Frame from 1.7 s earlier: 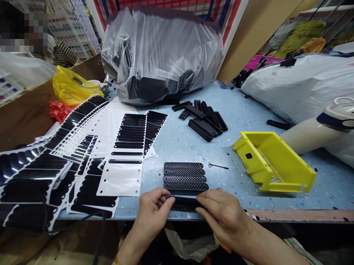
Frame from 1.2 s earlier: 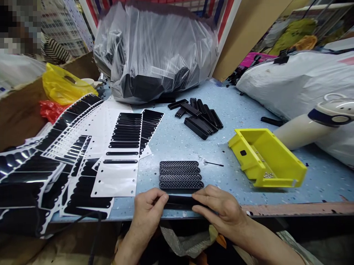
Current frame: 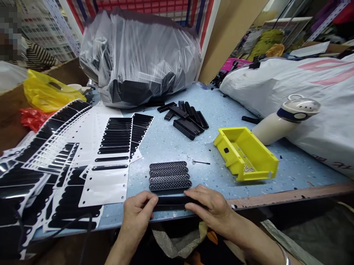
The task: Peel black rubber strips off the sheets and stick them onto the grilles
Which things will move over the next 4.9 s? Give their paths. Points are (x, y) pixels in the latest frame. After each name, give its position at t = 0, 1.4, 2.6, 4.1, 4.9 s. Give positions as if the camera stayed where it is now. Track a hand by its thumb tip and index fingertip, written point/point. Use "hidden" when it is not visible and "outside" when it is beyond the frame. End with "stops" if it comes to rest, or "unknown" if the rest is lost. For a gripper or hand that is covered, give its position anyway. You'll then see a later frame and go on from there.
black oblong grille with rubber strip: (170, 201) (173, 198) (170, 201) (167, 205) (159, 209)
right hand: (189, 205)/(182, 194) (188, 188)/(204, 203) (181, 194)/(192, 203) (177, 187)/(185, 203) (161, 195)/(166, 203)

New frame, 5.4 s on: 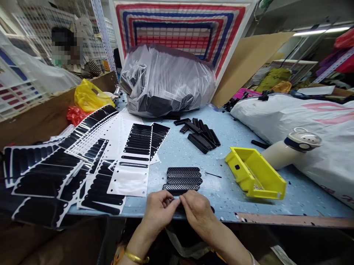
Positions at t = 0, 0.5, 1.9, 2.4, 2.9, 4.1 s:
black oblong grille with rubber strip: (180, 209) (182, 208) (190, 204) stops
black rubber strip: (133, 165) (133, 165) (133, 165) (133, 165) (133, 165) (131, 178)
white backing sheet of black strips: (134, 158) (134, 158) (134, 158) (134, 158) (133, 170) (132, 174)
left hand: (177, 199)/(176, 205) (174, 197)/(175, 207) (165, 197)/(165, 204) (131, 214)/(126, 181) (108, 214)/(117, 206) (125, 180)/(125, 182)
right hand: (184, 195)/(183, 208) (189, 200)/(186, 204) (224, 198)/(214, 202) unknown

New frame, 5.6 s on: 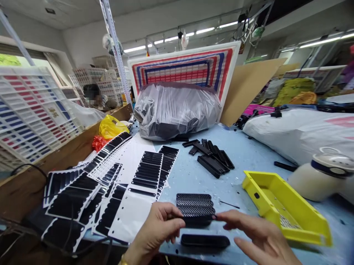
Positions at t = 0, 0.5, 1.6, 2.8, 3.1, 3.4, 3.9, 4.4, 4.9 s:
black oblong grille: hidden hidden (192, 211) (193, 219) stops
black rubber strip: (196, 219) (197, 224) (193, 206) (193, 214) stops
left hand: (184, 224)/(182, 221) (189, 226)/(193, 222) (176, 215)/(179, 211) (178, 219)/(181, 214) stops
right hand: (228, 229)/(215, 218) (211, 225)/(206, 226) (211, 211)/(208, 211) (209, 217)/(205, 216) (209, 217)/(204, 217) (209, 217)/(204, 218) (209, 217)/(205, 219) (209, 220)/(205, 218) (210, 220)/(205, 220)

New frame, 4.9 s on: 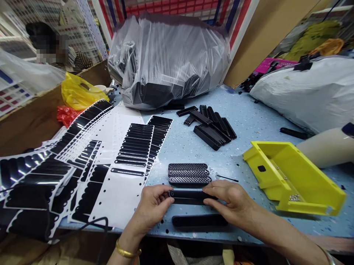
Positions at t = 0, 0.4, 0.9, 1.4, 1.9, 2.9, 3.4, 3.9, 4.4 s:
left hand: (171, 198)/(176, 191) (170, 196)/(175, 191) (172, 190)/(173, 196) (173, 190)/(173, 199) (171, 188)/(174, 191) (172, 192)/(176, 197) stops
right hand: (207, 197)/(201, 196) (207, 196)/(201, 198) (206, 197)/(203, 200) (206, 197)/(202, 200) (205, 197)/(202, 200) (207, 202)/(199, 196) stops

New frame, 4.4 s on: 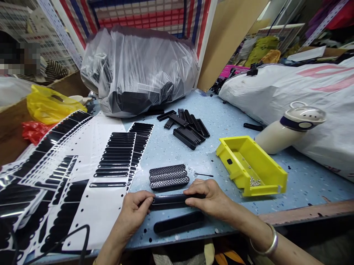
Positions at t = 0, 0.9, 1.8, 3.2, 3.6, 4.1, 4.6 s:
black rubber strip: (170, 199) (172, 199) (180, 201) stops
thin black pick tool: (204, 174) (204, 174) (200, 193) hidden hidden hidden (202, 197)
left hand: (154, 197)/(157, 202) (150, 196)/(154, 195) (178, 208)/(180, 204) (179, 205)/(183, 205) (180, 205)/(184, 206) stops
right hand: (187, 201)/(180, 196) (207, 184)/(202, 186) (206, 194)/(198, 195) (190, 197)/(190, 203) (189, 199)/(191, 204) (189, 202)/(192, 208) (200, 187)/(196, 193)

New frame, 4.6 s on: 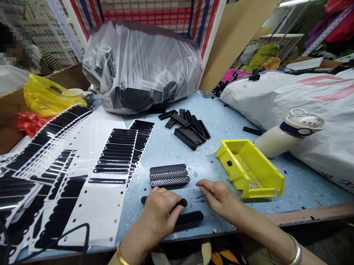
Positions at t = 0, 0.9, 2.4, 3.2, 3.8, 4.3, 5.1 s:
black rubber strip: (183, 202) (171, 201) (168, 201) (168, 201) (168, 201) (164, 201) (166, 204)
left hand: (180, 204)/(182, 208) (161, 204)/(170, 203) (143, 206)/(155, 204) (143, 206)/(156, 204) (143, 206)/(155, 205) (142, 206)/(157, 204) (144, 208)/(154, 203)
right hand: (200, 187)/(196, 193) (182, 200)/(188, 206) (186, 198)/(194, 205) (180, 192)/(187, 204) (180, 197)/(182, 204) (170, 188)/(182, 203) (193, 189)/(195, 200)

